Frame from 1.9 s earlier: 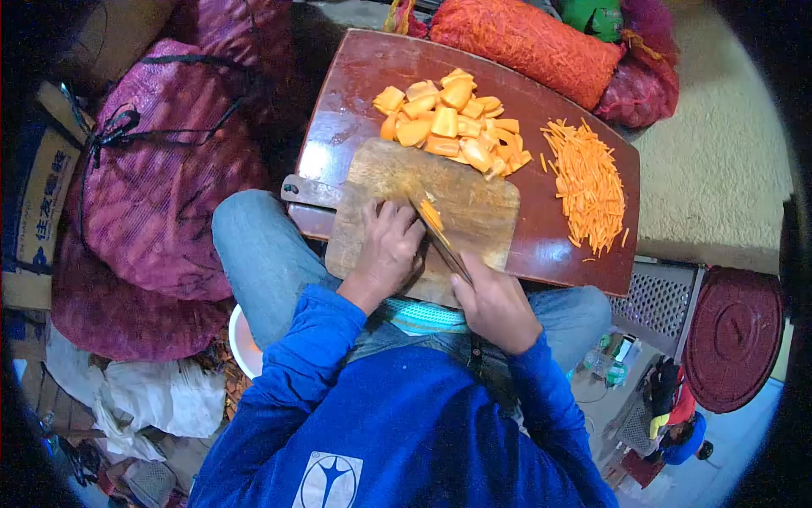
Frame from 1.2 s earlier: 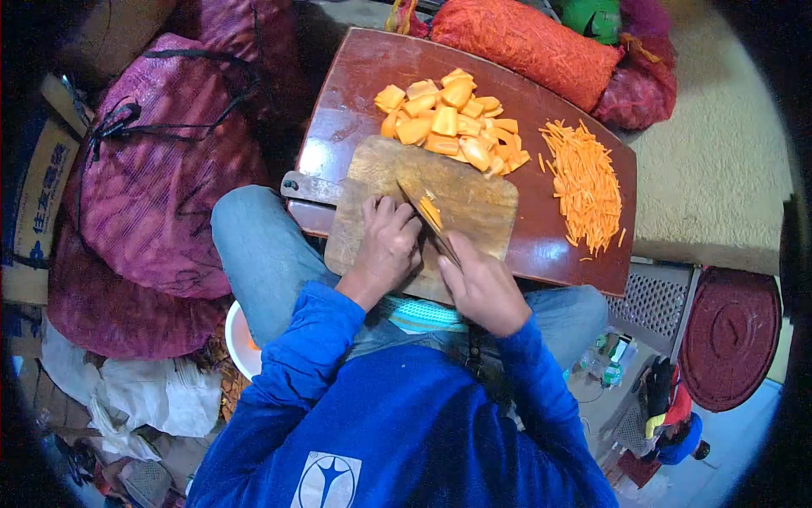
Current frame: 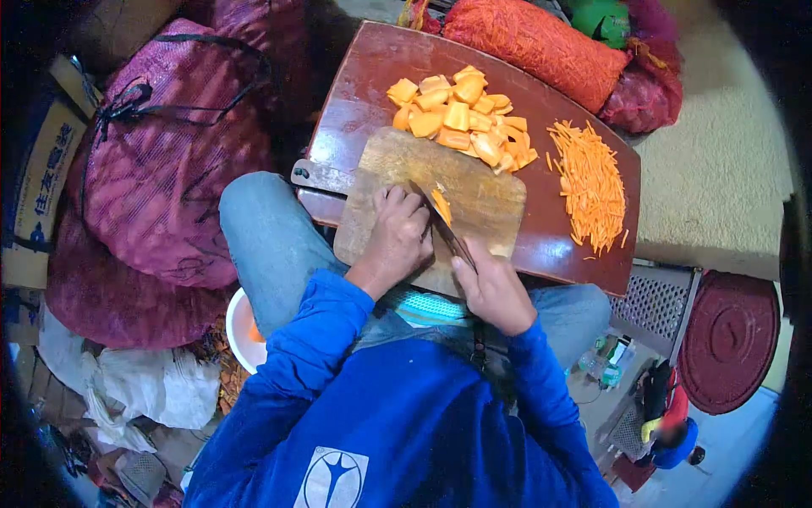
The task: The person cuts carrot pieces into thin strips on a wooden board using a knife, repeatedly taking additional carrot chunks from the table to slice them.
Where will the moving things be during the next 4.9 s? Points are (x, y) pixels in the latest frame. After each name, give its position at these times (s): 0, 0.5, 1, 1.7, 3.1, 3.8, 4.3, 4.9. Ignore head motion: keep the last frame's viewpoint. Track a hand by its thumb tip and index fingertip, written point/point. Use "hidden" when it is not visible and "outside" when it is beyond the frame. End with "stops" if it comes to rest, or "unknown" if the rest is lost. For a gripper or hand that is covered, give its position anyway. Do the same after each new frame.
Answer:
knife with striped blade and wooden handle: (448, 232) (441, 241) (557, 224) (479, 243) (489, 243) (461, 266) (455, 259) (443, 234)
flat carrot slice: hidden hidden hidden hidden (441, 204) (436, 220) stops
left hand: (423, 228)/(423, 220) (406, 190)/(408, 187) (419, 201)/(417, 199) (440, 191)/(449, 179) (429, 222)/(434, 204) (421, 243)/(433, 226) (414, 246)/(427, 224) (422, 241)/(429, 222)
right hand: (456, 263)/(459, 245) (453, 276)/(456, 253) (554, 246)/(559, 234) (482, 281)/(491, 264) (494, 269)/(495, 261) (466, 303)/(475, 283) (455, 288)/(466, 278) (447, 262)/(458, 250)

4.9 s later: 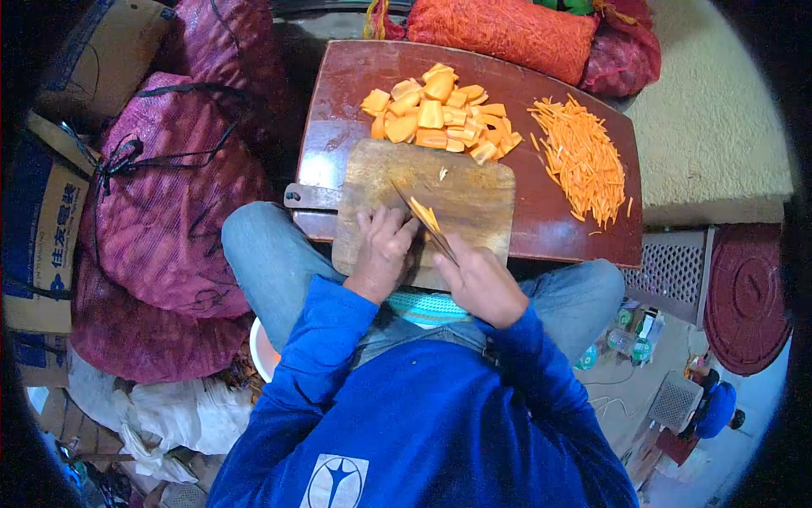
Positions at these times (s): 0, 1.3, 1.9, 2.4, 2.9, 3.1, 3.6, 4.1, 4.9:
knife with striped blade and wooden handle: (431, 232) (438, 247) (428, 234) (459, 217) (431, 259) (508, 233) (500, 218) (479, 220) (483, 221)
left hand: (414, 242)/(418, 223) (408, 250)/(410, 229) (409, 241)/(412, 226) (408, 236)/(409, 224) (385, 204)/(384, 203) (399, 213)/(395, 212) (423, 227)/(424, 216) stops
right hand: (439, 259)/(449, 246) (440, 272)/(443, 257) (437, 260)/(440, 245) (465, 250)/(464, 235) (446, 292)/(446, 283) (518, 253)/(518, 247) (509, 238)/(502, 235) (489, 253)/(490, 231) outside/(583, 496)

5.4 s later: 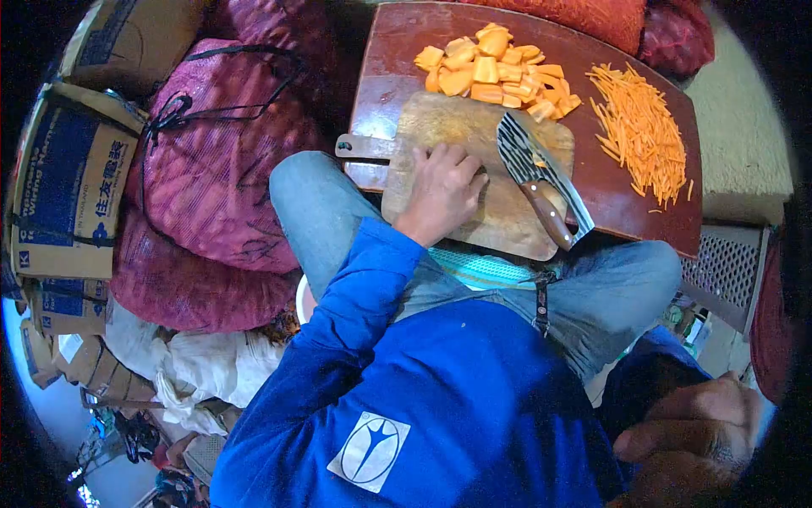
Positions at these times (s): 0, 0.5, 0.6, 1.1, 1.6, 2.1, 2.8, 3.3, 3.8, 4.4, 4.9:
left hand: (482, 180)/(477, 173) (483, 182)/(479, 172) (481, 183)/(476, 173) (480, 182)/(473, 175) (478, 179)/(472, 171) (478, 182)/(477, 171) (484, 179)/(478, 164) (484, 177)/(478, 163) (484, 178)/(479, 163) (437, 302)/(436, 281) (435, 309)/(440, 293)
right hand: outside/(626, 466) (529, 496)/(554, 464) (524, 487)/(540, 457) (462, 337)/(459, 321) (501, 436)/(477, 416) (640, 473)/(588, 480) (463, 309)/(446, 287) (477, 301)/(460, 276) (469, 343)/(416, 323) (491, 343)/(448, 327) (490, 302)/(461, 268)

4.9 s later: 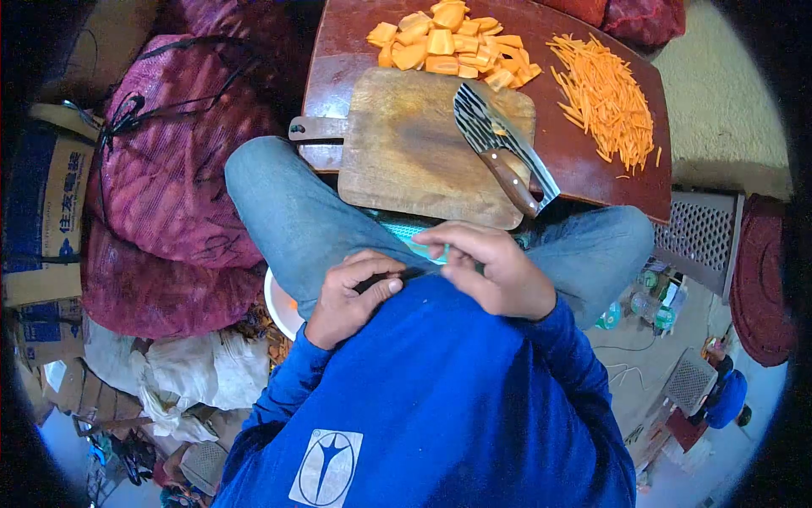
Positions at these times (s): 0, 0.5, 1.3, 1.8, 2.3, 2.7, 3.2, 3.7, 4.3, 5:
left hand: (400, 287)/(404, 270) (426, 305)/(432, 291) (413, 323)/(425, 314) (406, 330)/(416, 319) (400, 338)/(416, 332) (388, 342)/(394, 336) (381, 338)/(409, 331) (422, 327)/(423, 319) (424, 321)/(423, 314) (532, 371)/(563, 334)
right hand: (456, 276)/(423, 242) (510, 286)/(505, 265) (464, 302)/(450, 288) (467, 313)/(445, 297) (471, 318)/(449, 302) (474, 319)/(449, 306) (476, 315)/(452, 301) (474, 307)/(449, 293) (466, 294)/(446, 281) (476, 256)/(463, 232)

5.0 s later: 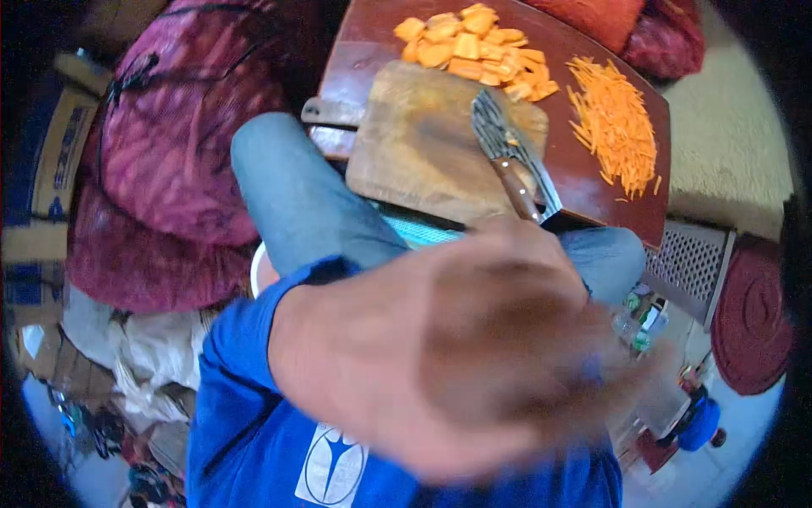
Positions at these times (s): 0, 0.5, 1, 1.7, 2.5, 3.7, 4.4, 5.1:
left hand: (551, 371)/(588, 336) (570, 384)/(603, 360) (600, 377)/(627, 354) (602, 384)/(615, 361) (595, 423)/(596, 404) (496, 391)/(405, 424) (357, 240)/(357, 213) (467, 66)/(482, 39)
right hand: (484, 259)/(473, 234) (498, 261)/(493, 238) (486, 263)/(484, 243) (483, 262)/(482, 243) (481, 266)/(480, 246) (478, 269)/(478, 247) (501, 280)/(501, 260) (505, 202)/(512, 161)

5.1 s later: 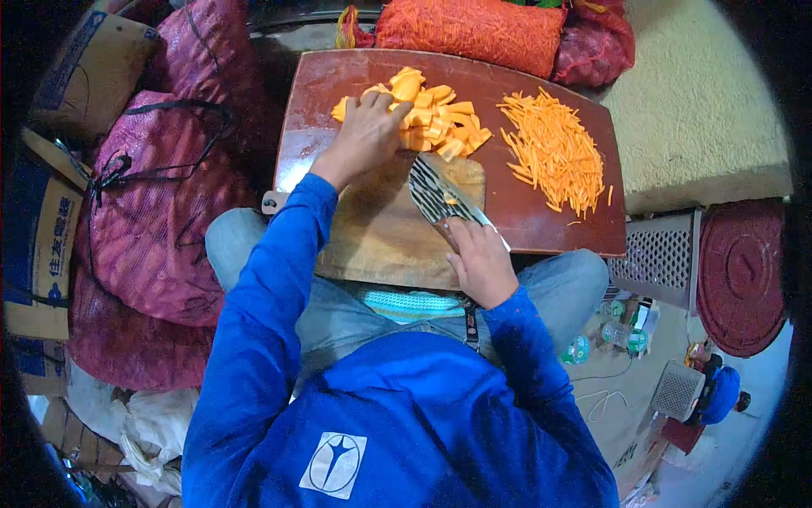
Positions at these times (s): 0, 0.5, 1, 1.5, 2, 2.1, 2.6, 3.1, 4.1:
knife with striped blade and wooden handle: (455, 216) (455, 216) (455, 216) (453, 215) (431, 231) (430, 231) (452, 225) (451, 241) (450, 243)
rectangular carrot chunk: (394, 118) (393, 118) (397, 150) (402, 210) stops
left hand: (398, 138)/(406, 109) (399, 135)/(399, 114) (408, 172)/(398, 133) (407, 231)/(402, 199) (389, 228)/(400, 209) (389, 228)/(400, 208) (390, 219)/(399, 201) (402, 187)/(403, 171) (247, 157)/(245, 132)
right hand: (452, 259)/(450, 221) (451, 256)/(451, 222) (451, 256)/(452, 219) (453, 255)/(453, 218) (443, 269)/(445, 230) (443, 272)/(444, 234) (460, 258)/(462, 219) (461, 280)/(462, 246) (461, 283)/(463, 246)

